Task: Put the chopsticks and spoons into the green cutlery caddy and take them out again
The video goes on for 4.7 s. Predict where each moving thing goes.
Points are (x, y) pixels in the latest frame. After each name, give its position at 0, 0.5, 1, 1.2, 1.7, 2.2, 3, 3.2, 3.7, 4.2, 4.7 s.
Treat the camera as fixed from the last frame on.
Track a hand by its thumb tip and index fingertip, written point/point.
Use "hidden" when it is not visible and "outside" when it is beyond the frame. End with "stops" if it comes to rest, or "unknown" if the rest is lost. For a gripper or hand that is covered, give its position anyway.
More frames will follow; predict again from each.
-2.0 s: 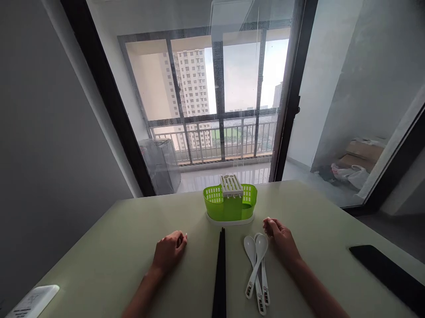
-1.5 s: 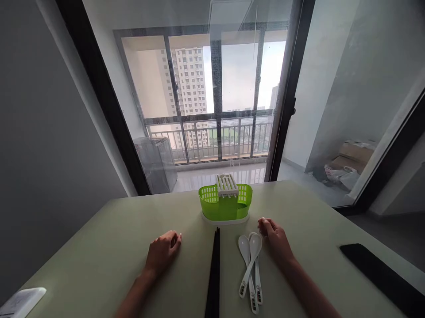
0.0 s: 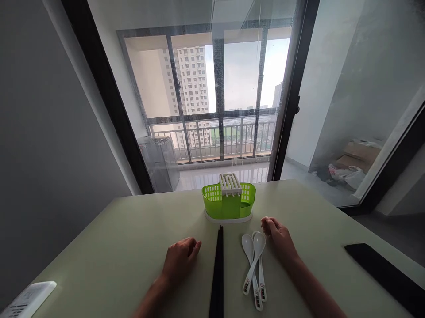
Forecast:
pair of black chopsticks: (215, 271) (217, 268) (214, 267) (212, 266) (200, 265) (174, 242) (202, 235) (204, 237) (211, 243) (221, 168) (215, 184)
left hand: (200, 243)/(193, 255) (219, 271)/(210, 279) (213, 268)/(209, 275) (214, 259)/(209, 269) (202, 258)/(201, 258) (168, 247)/(172, 247) (203, 238)/(203, 241) (204, 243)/(206, 246) (213, 253)/(218, 255) (187, 231)/(191, 230) (194, 235)/(202, 242)
right hand: (266, 218)/(262, 224) (265, 218)/(262, 224) (265, 218)/(262, 224) (266, 218)/(262, 224) (266, 218)/(262, 224) (265, 218)/(262, 225) (202, 224)/(198, 207) (196, 218)/(197, 217) (206, 217)/(215, 229) (225, 152)/(230, 162) (212, 168)/(216, 174)

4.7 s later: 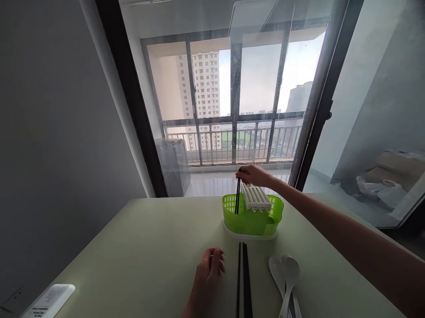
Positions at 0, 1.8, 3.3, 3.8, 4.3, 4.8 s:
pair of black chopsticks: (241, 282) hidden (245, 210) (236, 193) (237, 179) (239, 186)
right hand: (236, 174)/(240, 181) (248, 200)/(243, 201) (247, 181)/(248, 192) (255, 177)/(252, 168) (271, 172)/(263, 168) (274, 173)/(266, 172)

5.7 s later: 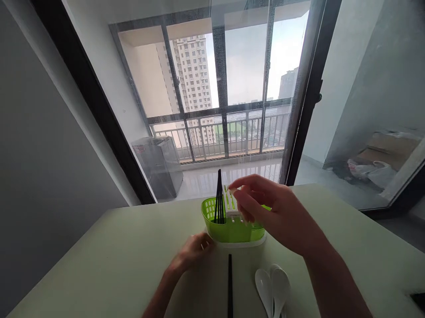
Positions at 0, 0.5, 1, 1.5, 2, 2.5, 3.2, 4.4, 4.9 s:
pair of black chopsticks: (230, 290) (234, 262) (219, 246) (196, 221) (187, 215) (184, 212) (209, 193) (213, 196) (213, 196)
left hand: (213, 240)/(211, 245) (230, 288)/(231, 284) unknown
right hand: (234, 194)/(229, 194) (223, 204)/(221, 209) (217, 211)/(215, 215) (209, 216)/(208, 210) (211, 233)/(215, 251) (213, 238)/(204, 236) (221, 221)/(214, 209) (230, 218)/(222, 217) (221, 240)/(213, 233)

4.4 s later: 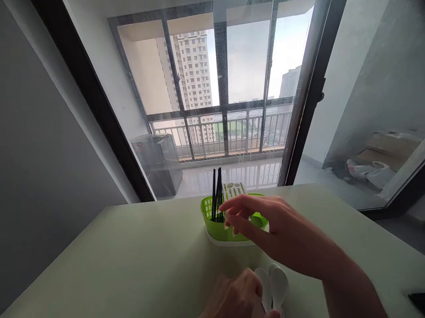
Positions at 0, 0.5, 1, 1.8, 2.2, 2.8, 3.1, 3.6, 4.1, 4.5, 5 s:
white soup spoon: (278, 292) (274, 292) (269, 292) (224, 193) (206, 212) (197, 195) (197, 193) (210, 212) (219, 220) (215, 221) (215, 221)
white soup spoon: (264, 290) (264, 290) (264, 290) (264, 290) (264, 290) (264, 290) (264, 290) (264, 290) (264, 290) (264, 290) (270, 298)
right hand: (230, 218)/(222, 216) (221, 240)/(212, 233) (221, 232)/(211, 223) (225, 195)/(220, 205) (206, 220)/(203, 230) (230, 194)/(230, 175) (238, 190)/(236, 174) (235, 195)/(232, 178) (232, 202)/(224, 189) (230, 203)/(224, 188) (229, 205)/(221, 193)

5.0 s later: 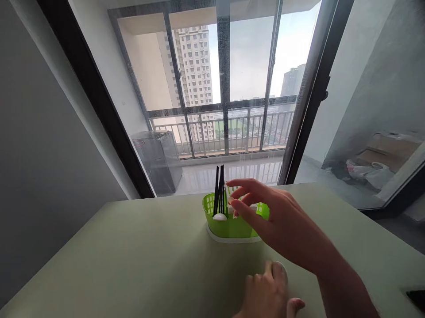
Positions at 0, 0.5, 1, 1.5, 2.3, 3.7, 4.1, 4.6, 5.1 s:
white soup spoon: (273, 299) (274, 301) (275, 302) (269, 296) (193, 190) (207, 213) stops
white soup spoon: (282, 273) (282, 273) (282, 273) (282, 273) (282, 273) (282, 273) (256, 252) (231, 232) (211, 217)
left hand: (304, 312)/(281, 276) (296, 303)/(287, 273) (279, 279)/(268, 268) (277, 275)/(270, 280) (174, 192)/(175, 184) (201, 223)/(208, 214) (306, 299)/(292, 262) (285, 294)/(288, 281) (197, 195)/(196, 192)
right hand: (234, 201)/(226, 189) (234, 202)/(224, 191) (233, 203)/(223, 194) (234, 203)/(224, 194) (238, 190)/(235, 183) (235, 195)/(231, 186) (235, 199)/(230, 190) (233, 200)/(228, 192) (227, 207)/(223, 197)

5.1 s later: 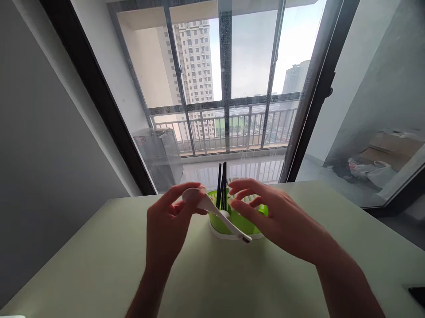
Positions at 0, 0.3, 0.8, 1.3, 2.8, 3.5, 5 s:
green cutlery caddy: (239, 216) (239, 216) (239, 216) (239, 216) (239, 217) (255, 211) (293, 204)
white soup spoon: (217, 212) (204, 193) (206, 186) (199, 196) (206, 203) stops
left hand: (202, 190)/(200, 188) (181, 187)/(182, 175) (181, 196)/(188, 182) (184, 200)/(194, 192) (219, 233)/(215, 206) (221, 235)/(217, 213) (214, 262)/(220, 240)
right hand: (232, 202)/(228, 193) (228, 209)/(227, 222) (235, 193)/(228, 181) (240, 188)/(241, 166) (231, 197)/(232, 180) (250, 190)/(248, 177) (236, 260)/(228, 239)

